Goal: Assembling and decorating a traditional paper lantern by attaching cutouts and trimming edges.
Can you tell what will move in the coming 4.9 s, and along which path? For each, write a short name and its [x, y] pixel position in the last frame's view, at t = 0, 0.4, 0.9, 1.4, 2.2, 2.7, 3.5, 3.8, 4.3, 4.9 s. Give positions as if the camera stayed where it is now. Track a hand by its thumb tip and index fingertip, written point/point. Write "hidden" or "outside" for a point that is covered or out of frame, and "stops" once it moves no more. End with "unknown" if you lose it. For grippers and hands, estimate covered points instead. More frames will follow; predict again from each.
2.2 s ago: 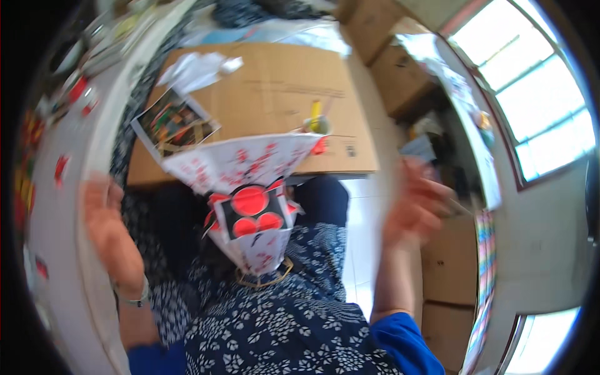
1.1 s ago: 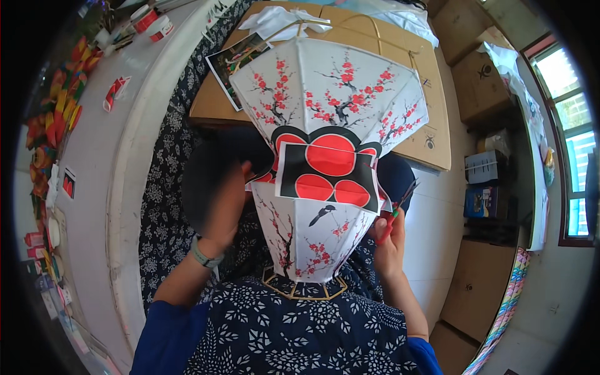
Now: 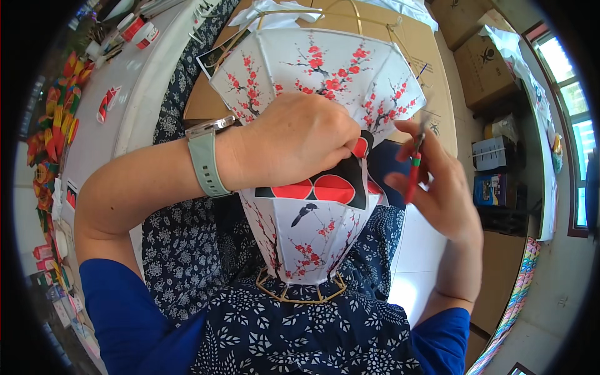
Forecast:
white paper lantern with plum blossoms: [314, 155] [304, 154] [300, 155] [298, 154] [294, 153] [297, 152] stops
red and green handled scissors: [415, 164] [409, 167] [400, 157] [400, 157] [398, 155] [391, 152] [389, 152] [388, 151] [383, 152] [378, 152]
red and black paper cutout: [323, 180] [303, 175] [301, 174] [302, 173] [298, 173] [300, 172] [301, 173] [300, 172] [301, 171] [305, 170]
left hand: [338, 149]/[339, 143] [336, 143]/[332, 144] [342, 131]/[337, 128] [341, 130]/[336, 128] [344, 127]/[336, 126] [347, 128]/[343, 126] [348, 128]/[352, 122] [364, 120]/[368, 113] [360, 116]/[367, 112] [364, 116]/[371, 110]
right hand: [397, 176]/[406, 129] [438, 188]/[424, 153] [432, 181]/[427, 161] [433, 176]/[410, 153] [427, 175]/[411, 146] [418, 172]/[398, 137] [412, 173]/[397, 141] [417, 168]/[397, 138] [413, 167]/[392, 137] [410, 167]/[384, 137]

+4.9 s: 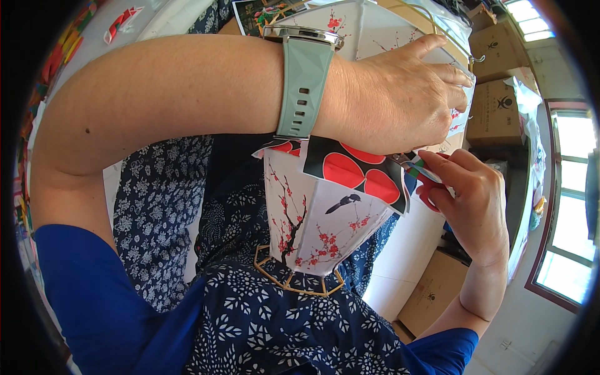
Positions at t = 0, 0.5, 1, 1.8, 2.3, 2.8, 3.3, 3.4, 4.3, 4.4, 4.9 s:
white paper lantern with plum blossoms: [356, 145] [358, 146] [358, 145] [358, 144] [358, 143] [356, 139] [355, 137] [354, 138] [366, 139] [361, 136] [377, 134]
red and green handled scissors: [412, 167] [410, 167] [407, 165] [402, 160] [398, 158] [455, 193] [398, 149] [393, 144] [423, 229] [421, 222] [419, 205]
red and black paper cutout: [358, 168] [360, 168] [360, 167] [361, 166] [360, 164] [356, 154] [354, 153] [353, 154] [375, 152] [368, 138] [402, 158]
left hand: [421, 133]/[425, 129] [424, 132]/[429, 128] [430, 133]/[435, 128] [431, 124]/[435, 121] [431, 124]/[433, 120] [349, 96]/[362, 92] [307, 131]/[339, 122] [308, 136]/[337, 126] [349, 203]/[371, 189] [363, 205]/[384, 190] [376, 181]/[395, 178]
right hand: [435, 191]/[424, 156] [432, 190]/[424, 156] [428, 185]/[421, 154] [424, 182]/[415, 157] [419, 180]/[412, 153] [437, 203]/[445, 183] [377, 172]/[390, 143] [372, 169]/[390, 145] [425, 246]/[442, 209] [426, 246]/[443, 210] [430, 230]/[447, 190]

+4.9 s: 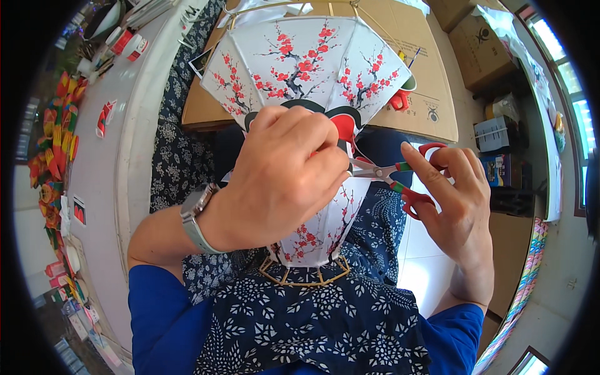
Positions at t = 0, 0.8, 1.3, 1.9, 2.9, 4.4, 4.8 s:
red and black paper cutout: [339, 141] [323, 143] [314, 148] [302, 153] [301, 156] hidden [302, 157]
left hand: [327, 172]/[336, 162] [341, 158]/[336, 152] unknown
right hand: [422, 196]/[411, 148] [418, 189]/[406, 148] [425, 188]/[413, 154] [431, 192]/[411, 150] [418, 199]/[395, 155] stops

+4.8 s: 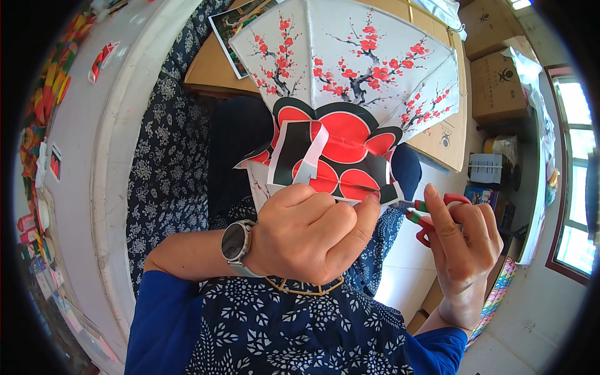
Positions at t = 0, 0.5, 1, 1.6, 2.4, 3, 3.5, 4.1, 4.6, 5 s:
red and green handled scissors: [412, 209] [403, 205] [398, 202] [394, 199] [389, 198] [386, 198] [384, 197] [394, 196] [382, 193] [368, 187]
red and black paper cutout: [334, 161] [337, 163] [338, 163] [339, 162] [342, 162] [347, 161] [339, 159] stops
left hand: [338, 224]/[372, 196] [341, 228]/[375, 200] [342, 227]/[377, 204] [349, 229]/[381, 207] [358, 230]/[380, 210] [320, 160]/[320, 144] [260, 191]/[265, 174] [304, 199]/[315, 187] [315, 205]/[324, 186] [314, 205]/[324, 186]
right hand: [433, 226]/[431, 189] [429, 225]/[427, 187] [424, 224]/[421, 185] [419, 222]/[413, 179] [416, 219]/[407, 174] [414, 216]/[405, 171] [413, 217]/[402, 172] [427, 220]/[415, 177] [419, 216]/[407, 173] [402, 208]/[387, 159]

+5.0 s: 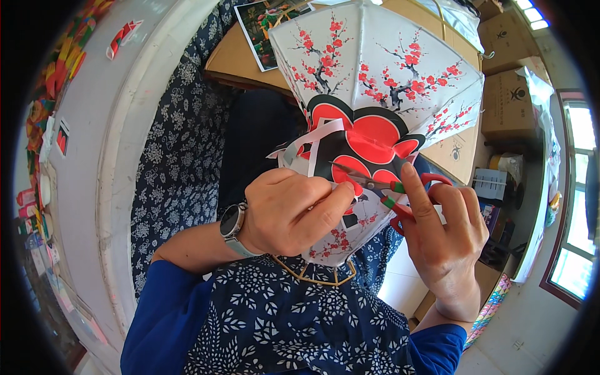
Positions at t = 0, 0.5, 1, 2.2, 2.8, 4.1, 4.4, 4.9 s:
white paper lantern with plum blossoms: [366, 141] [363, 140] [364, 140] [361, 139] [363, 138] [389, 143] [360, 152] [346, 146]
red and green handled scissors: [387, 191] [385, 190] [378, 185] [375, 171] [452, 191] [438, 229] [413, 213] [427, 226]
red and black paper cutout: [366, 159] [363, 159] [364, 159] [366, 148] [364, 156] [409, 155] [380, 168] [366, 156]
left hand: [335, 204]/[350, 186] [334, 204]/[351, 190] [336, 210]/[350, 192] [334, 166]/[341, 154] [314, 154]/[321, 128] [326, 197]/[327, 148] [306, 202]/[303, 154] [279, 188]/[282, 150]
right hand: [416, 213]/[410, 166] [416, 217]/[407, 169] [412, 206]/[401, 155] [386, 187]/[389, 154] [431, 197]/[453, 173] [417, 235]/[434, 208] [403, 216]/[416, 189] [404, 223]/[431, 206]

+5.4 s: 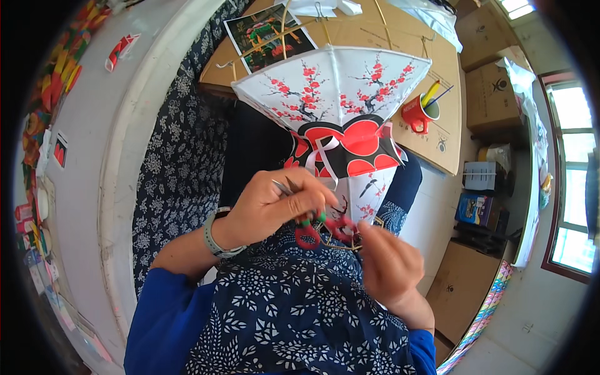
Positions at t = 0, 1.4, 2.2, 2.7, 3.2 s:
white paper lantern with plum blossoms: [339, 139] [345, 127] stops
red and green handled scissors: [312, 217] [348, 226] [343, 213] [344, 213] [345, 204]
left hand: [320, 192]/[329, 199] [326, 174]/[339, 167] [324, 188]/[336, 174] stops
right hand: [353, 245]/[357, 216] [362, 241]/[317, 238] [363, 215]/[309, 225] [359, 216]/[312, 227] [359, 208]/[314, 220]

